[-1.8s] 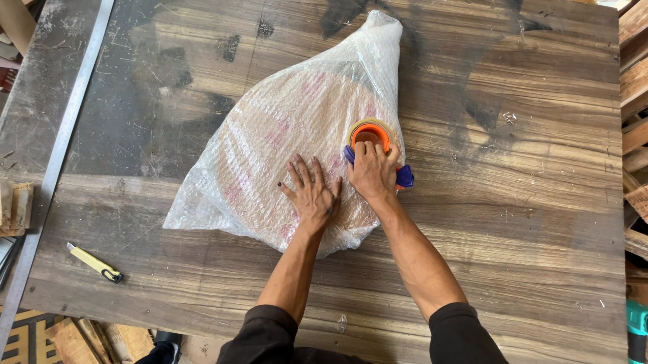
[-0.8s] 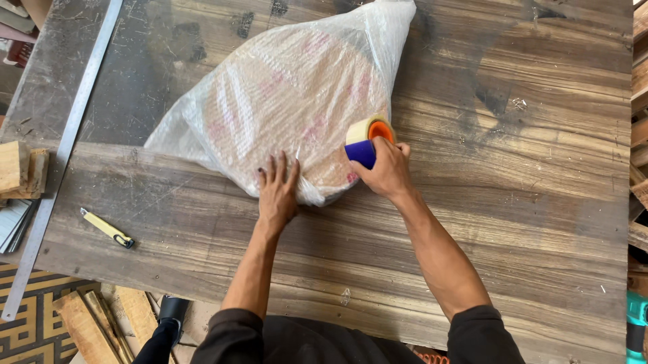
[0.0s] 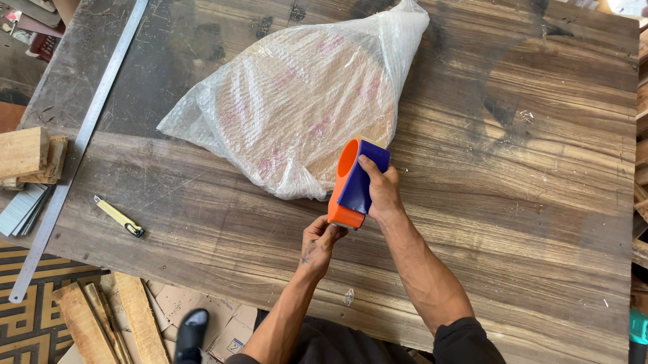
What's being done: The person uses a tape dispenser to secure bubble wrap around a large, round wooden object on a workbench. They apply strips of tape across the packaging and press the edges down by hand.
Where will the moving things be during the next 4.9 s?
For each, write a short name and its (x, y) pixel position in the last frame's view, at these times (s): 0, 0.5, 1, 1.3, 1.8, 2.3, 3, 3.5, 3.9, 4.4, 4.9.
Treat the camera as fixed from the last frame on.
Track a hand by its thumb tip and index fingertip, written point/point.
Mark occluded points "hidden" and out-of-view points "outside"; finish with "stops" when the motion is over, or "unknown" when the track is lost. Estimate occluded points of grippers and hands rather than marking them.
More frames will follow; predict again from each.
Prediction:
orange and blue tape dispenser: (357, 180) (354, 132) (318, 156) (315, 157) (318, 150) (296, 134) (299, 129) (293, 126) (280, 91) (263, 87) (258, 102)
left hand: (339, 221)/(343, 217) (330, 235)/(334, 229) (329, 209)/(331, 207) (328, 199)/(330, 201) (320, 202)/(327, 211) (321, 173)/(301, 153) (326, 182)/(293, 153) (321, 176)/(316, 159) (320, 178)/(315, 163) (303, 149)/(301, 154) (297, 161)/(298, 167)
right hand: (354, 154)/(363, 164) (331, 116)/(348, 112) (301, 172)/(318, 155) (303, 175)/(319, 157) (305, 167)/(318, 151) (280, 139)/(296, 131) (281, 132)/(297, 120) (274, 120)/(291, 113) (256, 84)/(275, 75) (246, 110)/(267, 87) (243, 132)/(266, 108)

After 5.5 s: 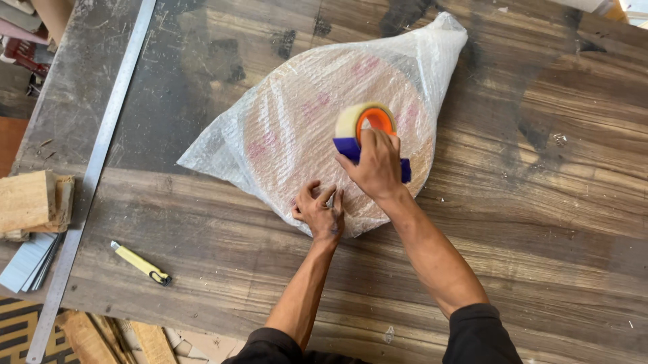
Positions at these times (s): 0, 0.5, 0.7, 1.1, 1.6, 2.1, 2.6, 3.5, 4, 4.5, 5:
bubble-wrapped round wooden board: (339, 138) (339, 138) (339, 138) (339, 138) (339, 138) (339, 138) (339, 138) (339, 138) (340, 140) (354, 147) (364, 149)
orange and blue tape dispenser: (369, 139) (389, 160) (388, 163) (386, 166) (386, 166) (386, 166) (386, 166) (378, 174) (373, 180) (386, 194) (390, 228)
left hand: (340, 190)/(334, 189) (331, 183)/(318, 166) (325, 182)/(318, 169) (321, 182)/(319, 176) (338, 191)/(329, 177) (347, 205)/(340, 185) (356, 208)/(336, 178) (303, 205)/(272, 188) (295, 211)/(275, 190) (315, 217)/(294, 197) (344, 260)/(343, 226)
right hand: (333, 157)/(361, 146) (361, 178)/(373, 157) (348, 175)/(358, 157) (320, 220)/(327, 185) (328, 225)/(336, 191) (368, 237)/(384, 222) (347, 234)/(368, 210) (356, 195)/(366, 179) (347, 207)/(362, 192) (360, 214)/(384, 209) (403, 200)/(405, 210)

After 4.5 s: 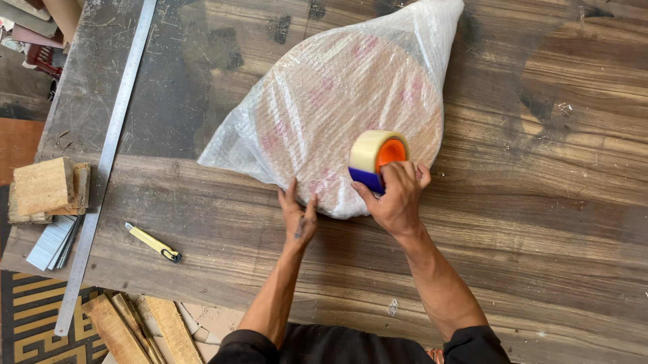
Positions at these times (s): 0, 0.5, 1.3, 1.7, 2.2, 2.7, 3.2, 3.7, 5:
orange and blue tape dispenser: (379, 162) (381, 192) (378, 155) (355, 164) (349, 161) (349, 161) (352, 155) (353, 152) (340, 136)
left hand: (315, 194)/(294, 176) (342, 230)/(341, 200) (326, 227)/(330, 224) (327, 227)/(329, 224) (331, 210)/(331, 209) (338, 219)/(331, 214) (324, 208)/(315, 199) (332, 193)/(333, 189) (337, 187)/(334, 191)
right hand: (354, 183)/(378, 178) (393, 163)/(395, 173) (390, 120)/(386, 138) (348, 146)/(360, 148) (343, 152)/(355, 153) (343, 148)/(355, 150) (348, 140)/(359, 143) (348, 136)/(361, 140) (320, 153)/(349, 141)

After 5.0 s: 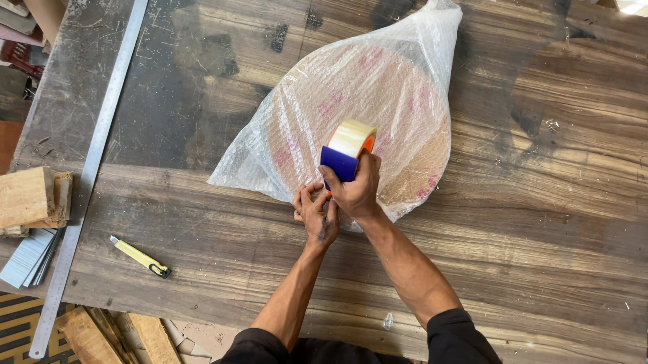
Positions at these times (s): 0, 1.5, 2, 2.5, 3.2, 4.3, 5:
bubble-wrapped round wooden board: (359, 132) (360, 134) (360, 133) (366, 126) (347, 120) stops
orange and blue tape dispenser: (346, 154) (406, 254) (389, 267) stops
left hand: (335, 198)/(332, 202) (325, 178)/(278, 156) (294, 168)/(281, 180) (319, 197)/(319, 206) (330, 247)/(304, 217) (301, 234)/(292, 240) (302, 268)/(292, 260)
right hand: (321, 167)/(350, 155) (383, 267)/(395, 255) (341, 247)/(366, 212) (371, 219)/(401, 186) (353, 229)/(359, 214) (316, 244)/(322, 242) (311, 273)/(313, 256)

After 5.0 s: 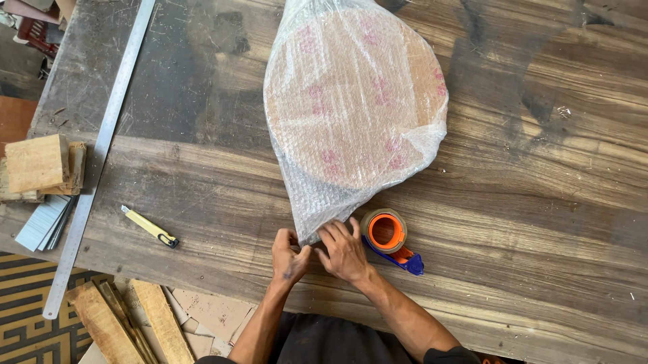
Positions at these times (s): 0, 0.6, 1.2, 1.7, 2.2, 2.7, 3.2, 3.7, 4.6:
left hand: (306, 245)/(297, 237) (317, 213)/(312, 212) (298, 181)/(288, 174) (309, 194)/(306, 180) (328, 193)/(326, 179) (335, 200)/(333, 173) (348, 178)/(334, 173) (348, 159)/(336, 159) (329, 170)/(314, 165)
right hand: (315, 249)/(318, 233) (302, 231)/(317, 195) (303, 237)/(314, 190) (332, 212)/(321, 196) (348, 207)/(340, 198) (353, 203)/(352, 195) (350, 171)/(350, 171) (333, 219)/(335, 203) (329, 191)/(344, 159)

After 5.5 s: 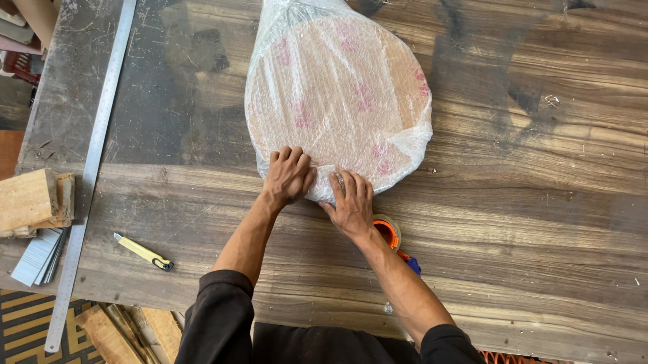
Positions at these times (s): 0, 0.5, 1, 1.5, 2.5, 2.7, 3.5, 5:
bubble-wrapped round wooden board: (337, 107) (336, 113) (325, 128) stops
orange and blue tape dispenser: (389, 241) (389, 241) (389, 241) (389, 241) (406, 269) (379, 289) (363, 228) (380, 237)
left hand: (311, 171)/(304, 166) (322, 181)/(309, 177) (350, 210)/(331, 203) (349, 194)/(338, 192) (371, 212)/(357, 184) (365, 202)/(359, 179) (340, 209)/(356, 179) (342, 215)/(352, 194)
right hand: (319, 201)/(331, 174) (331, 209)/(339, 193) (354, 204)/(365, 188) (343, 279)/(367, 244) (398, 268)/(429, 249) (374, 286)/(391, 256) (357, 264)/(359, 237) (360, 251)/(365, 231)

